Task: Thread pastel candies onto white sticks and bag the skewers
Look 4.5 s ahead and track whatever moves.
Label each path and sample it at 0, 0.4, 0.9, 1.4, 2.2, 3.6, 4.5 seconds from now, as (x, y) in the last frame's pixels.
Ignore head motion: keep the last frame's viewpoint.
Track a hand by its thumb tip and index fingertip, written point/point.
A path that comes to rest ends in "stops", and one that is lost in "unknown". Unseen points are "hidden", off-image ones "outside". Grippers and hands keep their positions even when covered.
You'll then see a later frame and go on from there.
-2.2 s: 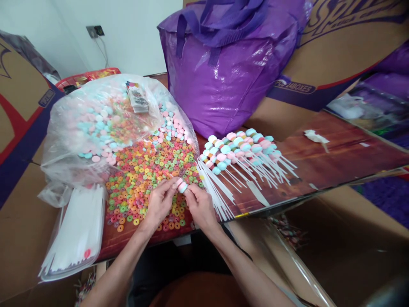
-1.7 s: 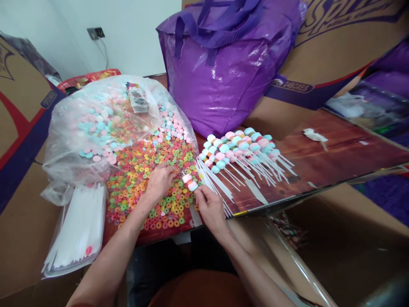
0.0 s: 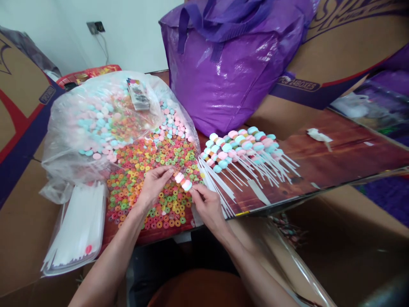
candy skewer on white stick: (184, 182) (183, 181) (186, 177) (186, 178) (191, 175) (182, 181) (177, 182)
orange ring candy: (173, 173) (174, 173) (178, 168) (177, 170) (184, 166) (174, 172) (169, 175)
pale blue and pink pastel candy: hidden hidden hidden hidden (171, 173) (162, 171) (164, 169)
left hand: (176, 170)/(176, 169) (176, 173)/(176, 170) (173, 155)/(176, 158) (176, 132)/(176, 131) (171, 172)/(169, 172) (166, 172)/(162, 167) (163, 170)/(164, 164)

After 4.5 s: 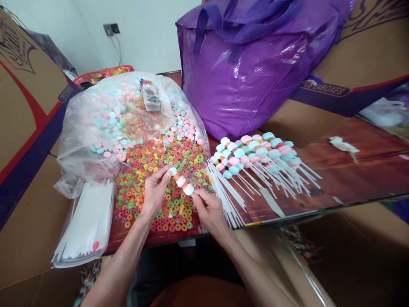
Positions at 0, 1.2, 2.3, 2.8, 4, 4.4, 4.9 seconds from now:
candy skewer on white stick: (185, 186) (192, 185) (256, 159) hidden hidden hidden hidden
pale blue and pink pastel candy: (173, 171) (185, 175) hidden hidden hidden hidden hidden
left hand: (171, 172)/(172, 166) (186, 178)/(184, 171) (185, 180)/(184, 175) (174, 161)/(177, 159) (185, 132)/(182, 131) (186, 134)/(185, 133) (182, 135)/(184, 131)
right hand: (194, 194)/(192, 203) (199, 192)/(196, 201) (263, 159)/(259, 160) (227, 192)/(223, 194) (230, 187)/(223, 191) stops

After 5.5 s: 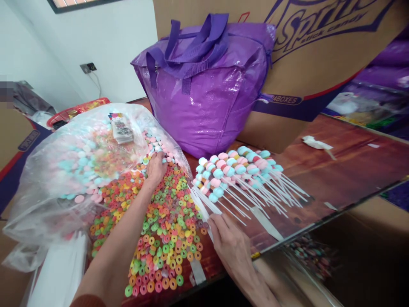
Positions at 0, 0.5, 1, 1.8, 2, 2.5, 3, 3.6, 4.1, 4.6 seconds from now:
white stick for candy skewer: hidden (205, 211) (176, 225) (171, 238) (177, 237) (186, 232) (187, 233) (192, 232) (184, 235) (186, 235)
whitish pastel candy: (160, 154) (161, 177) (158, 210) (161, 224) (173, 233) (183, 229) (184, 230) (190, 229) (181, 232) (183, 232)
left hand: (166, 163)/(166, 157) (166, 180)/(162, 175) (161, 216)/(160, 203) (163, 228)/(165, 218) (169, 237)/(175, 226) (167, 218)/(172, 217) (168, 219)/(173, 219) (170, 221)/(175, 219) (161, 219)/(161, 217) (164, 221)/(169, 221)
right hand: (213, 218)/(209, 220) (212, 222)/(204, 219) (189, 236)/(179, 229) (177, 245)/(167, 243) (182, 241)/(174, 243) (192, 239)/(184, 236) (194, 241)/(186, 238) (199, 239)/(192, 239) (192, 242)/(186, 245) (193, 242)/(187, 242)

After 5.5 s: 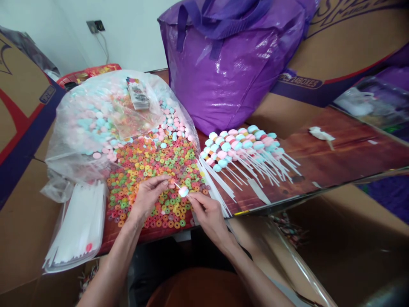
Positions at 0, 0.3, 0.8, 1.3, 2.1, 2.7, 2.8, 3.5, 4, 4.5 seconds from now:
white stick for candy skewer: (186, 194) (185, 195) (187, 191) (189, 187) (190, 187) (189, 181) (188, 182) (183, 184) (199, 182) (198, 183)
whitish pastel candy: (183, 192) (183, 193) (185, 190) (188, 185) (189, 185) (187, 180) (186, 181) (182, 183) (199, 182) (198, 183)
red-orange ring candy: (172, 182) (173, 183) (181, 187) (185, 180) (185, 181) (183, 176) (182, 177) (191, 177) (196, 178) (195, 179)
light blue pastel candy: hidden hidden hidden hidden (175, 138) (175, 163) (174, 165) (179, 177) (194, 174) (193, 175)
left hand: (171, 182)/(171, 177) (173, 184)/(171, 181) (183, 185)/(177, 181) (163, 146)/(166, 144) (177, 142)/(176, 138) (178, 167)/(177, 160) (177, 169)/(177, 162) (174, 182)/(180, 173) (182, 170)/(188, 164) (177, 175)/(181, 179)
right hand: (191, 197)/(185, 201) (192, 197)/(185, 202) (191, 193)/(187, 199) (194, 190)/(191, 195) (195, 189)/(191, 195) (194, 185)/(189, 190) (193, 185)/(188, 192) (187, 185)/(184, 193) (203, 186)/(201, 195) (203, 188)/(201, 196)

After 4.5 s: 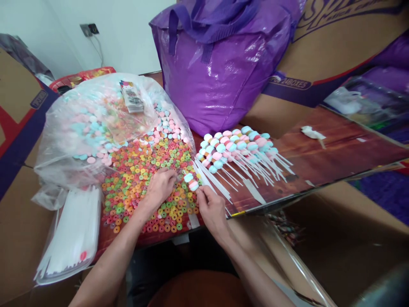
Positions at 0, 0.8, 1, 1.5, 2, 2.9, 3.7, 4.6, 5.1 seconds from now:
white stick for candy skewer: (194, 185) (196, 185) (192, 186) (183, 190) (178, 189) (186, 182) stops
whitish pastel candy: (194, 185) (196, 185) (192, 186) (183, 190) (178, 189) (186, 183) stops
red-orange ring candy: (191, 182) (194, 181) (189, 183) (180, 187) (175, 186) (183, 179) stops
light blue pastel candy: (189, 177) (191, 176) (187, 179) (176, 184) (171, 182) (180, 175) stops
green ring candy: hidden hidden (176, 177) (170, 179) (168, 179) (177, 171) stops
pale pink pastel candy: hidden hidden hidden hidden hidden hidden (172, 134) (159, 173) (161, 171)
left hand: (172, 177)/(177, 181) (183, 186)/(186, 186) (179, 178)/(176, 179) (173, 181)/(167, 177) (170, 179)/(165, 173) (155, 141)/(158, 139) (170, 136)/(171, 133) (156, 174)/(161, 170) (158, 172)/(163, 169)
right hand: (198, 190)/(197, 198) (200, 190)/(199, 199) (197, 191)/(195, 199) (191, 194)/(186, 199) (187, 195)/(182, 200) (193, 189)/(189, 194) stops

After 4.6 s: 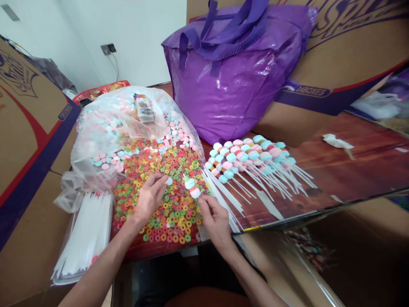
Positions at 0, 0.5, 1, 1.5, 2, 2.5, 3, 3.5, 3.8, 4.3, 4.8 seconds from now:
white stick for candy skewer: (194, 192) (194, 192) (193, 192) (188, 196) (183, 199) (185, 199) (184, 199) (186, 200) (188, 198) (272, 154) hidden
whitish pastel candy: (195, 193) (195, 192) (193, 193) (189, 196) (184, 199) (186, 200) (185, 200) (187, 200) (189, 199) hidden hidden
red-orange ring candy: (192, 188) (192, 188) (191, 189) (185, 192) (180, 196) (182, 196) (182, 196) (184, 196) (186, 195) hidden hidden
light blue pastel candy: (190, 183) (189, 183) (188, 184) (182, 188) (177, 192) (179, 192) (178, 191) (181, 193) (184, 192) hidden hidden
green ring candy: (187, 179) (186, 179) (185, 179) (178, 185) (173, 189) (175, 189) (175, 187) hidden hidden hidden hidden
pale pink pastel candy: (169, 181) (170, 179) (170, 180) (170, 181) (168, 182) (171, 185) (171, 183) (178, 187) (181, 187) hidden hidden
left hand: (165, 182)/(170, 178) (167, 181)/(173, 178) (169, 180)/(172, 179) (169, 183)/(171, 180) (168, 185)/(168, 177) (171, 189)/(173, 181) (172, 186)/(173, 180) (178, 190)/(181, 184) (181, 192)/(182, 185) (176, 193)/(176, 188) (175, 190)/(177, 186)
right hand: (201, 200)/(197, 203) (200, 200)/(196, 204) (200, 200)/(196, 205) (196, 203)/(192, 207) (192, 206)/(187, 207) (192, 205)/(188, 208) (192, 206)/(188, 210) (194, 205)/(189, 211) (195, 204)/(190, 211) (273, 154)/(266, 159) (221, 195)/(218, 197)

